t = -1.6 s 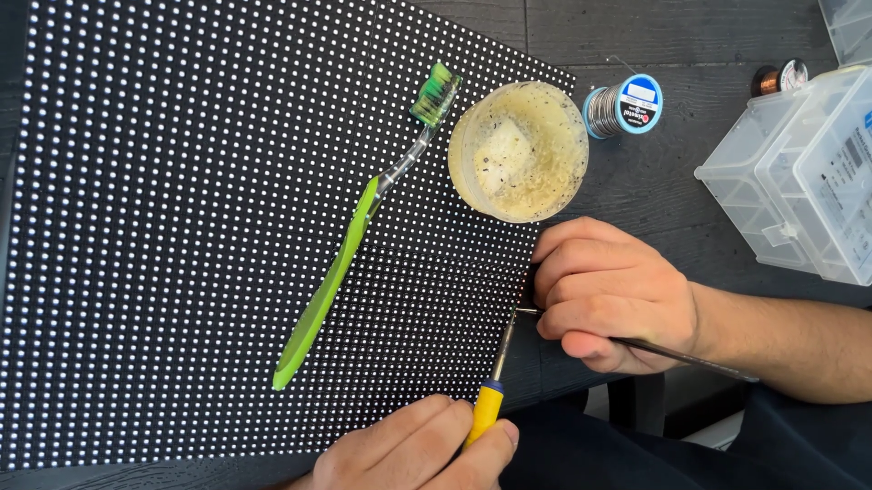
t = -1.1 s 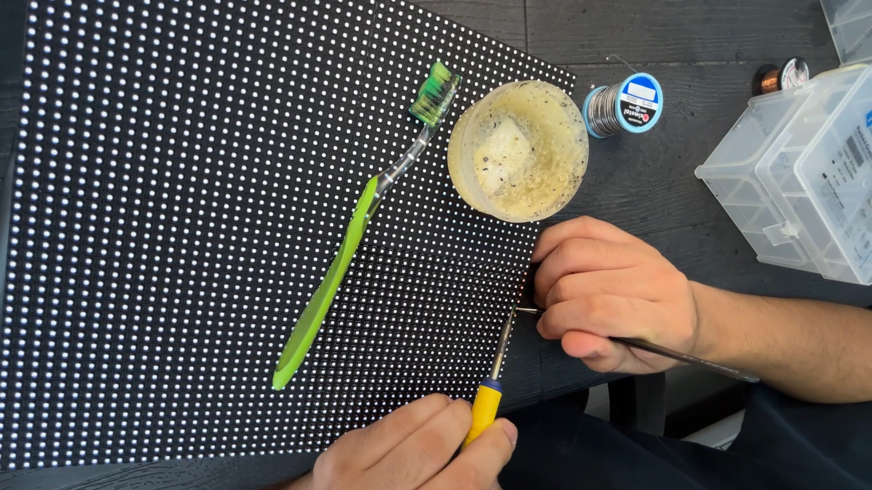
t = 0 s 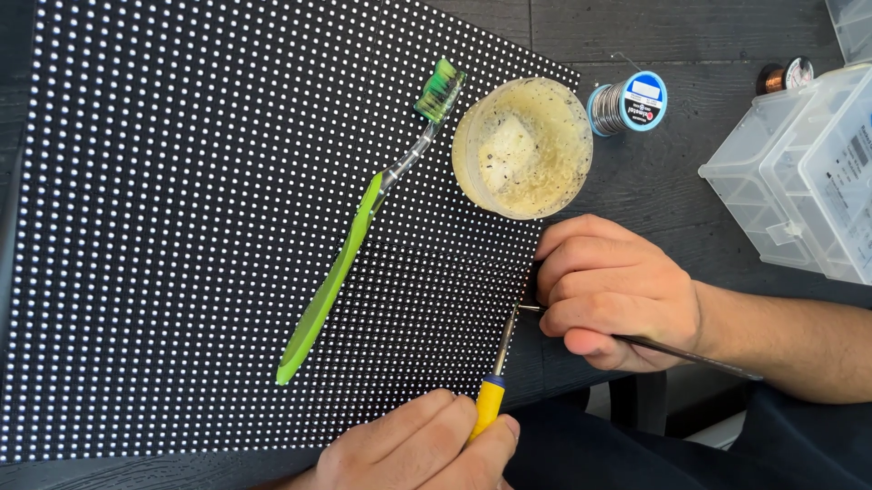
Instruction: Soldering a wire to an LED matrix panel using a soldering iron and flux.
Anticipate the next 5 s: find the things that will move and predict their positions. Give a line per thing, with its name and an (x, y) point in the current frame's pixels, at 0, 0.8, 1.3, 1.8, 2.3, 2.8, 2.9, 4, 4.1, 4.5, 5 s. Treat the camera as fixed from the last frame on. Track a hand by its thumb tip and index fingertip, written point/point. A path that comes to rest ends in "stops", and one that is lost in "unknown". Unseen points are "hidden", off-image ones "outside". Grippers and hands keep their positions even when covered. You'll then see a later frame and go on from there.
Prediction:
left hand: (511, 457)/(511, 425) (486, 415)/(501, 409) (503, 415)/(515, 403) (498, 413)/(507, 404) (501, 410)/(510, 401) (499, 409)/(513, 403) (500, 409)/(512, 403) (495, 410)/(508, 408) stops

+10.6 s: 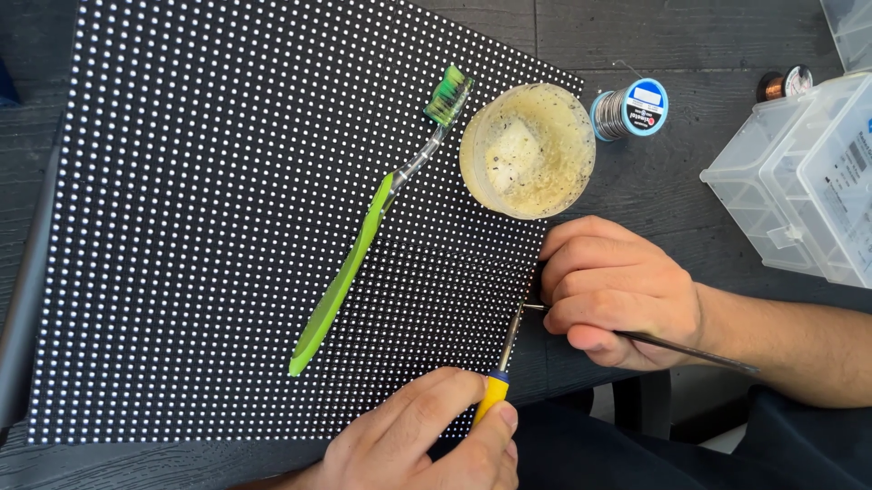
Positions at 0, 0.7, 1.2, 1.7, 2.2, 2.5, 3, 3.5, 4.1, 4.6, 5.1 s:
yellow-handled soldering iron: (497, 382) (497, 386) (497, 385) (496, 384) (496, 386) (497, 385) (497, 387) (496, 387) (495, 387) (493, 393) (494, 402)
left hand: (496, 415)/(507, 413) (494, 410)/(506, 415) (494, 415)/(508, 414) (493, 416)/(505, 414) (494, 411)/(502, 419) (495, 411)/(505, 414) (495, 410)/(503, 418) (493, 416)/(504, 418) (492, 417)/(505, 418) (494, 431)/(502, 423) (499, 442)/(507, 431)
right hand: (579, 341)/(550, 326) (580, 342)/(551, 327) (579, 342)/(550, 327) (579, 341)/(550, 326) (578, 343)/(549, 327) (577, 342)/(548, 327) (576, 341)/(548, 327) (578, 342)/(548, 327) (576, 341)/(548, 327) (578, 341)/(549, 326) (593, 353)/(556, 335)

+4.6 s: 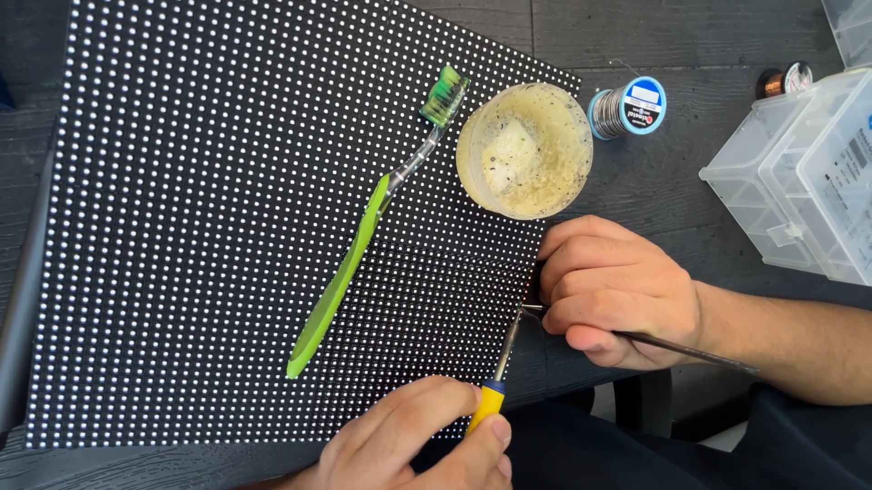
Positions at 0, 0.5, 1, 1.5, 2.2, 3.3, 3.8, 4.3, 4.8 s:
left hand: (494, 430)/(502, 422) (499, 441)/(507, 430) (512, 463)/(510, 434) (488, 438)/(519, 426) (513, 471)/(520, 415) (514, 465)/(524, 423) stops
right hand: (578, 340)/(549, 325) (593, 352)/(556, 333) (594, 357)/(556, 335) (584, 359)/(547, 340) (576, 356)/(544, 337) stops

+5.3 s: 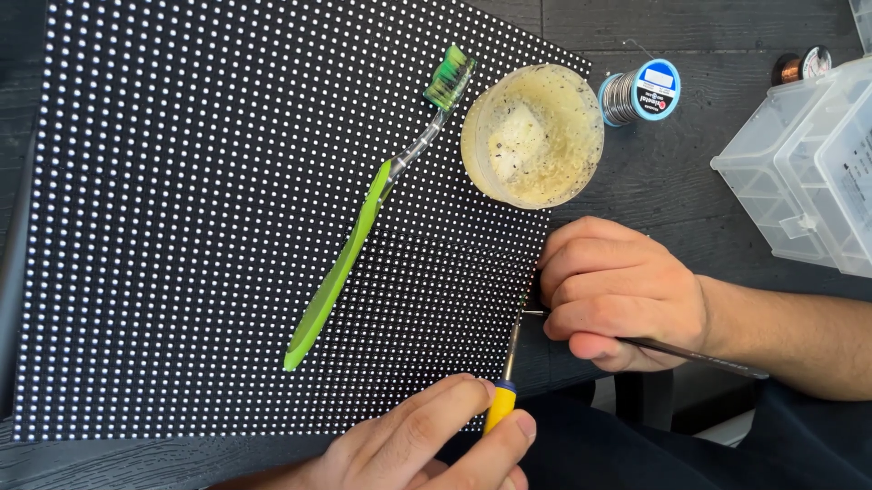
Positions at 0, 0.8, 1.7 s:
left hand: (519, 457)/(527, 417) (515, 444)/(526, 417) (510, 431)/(525, 416)

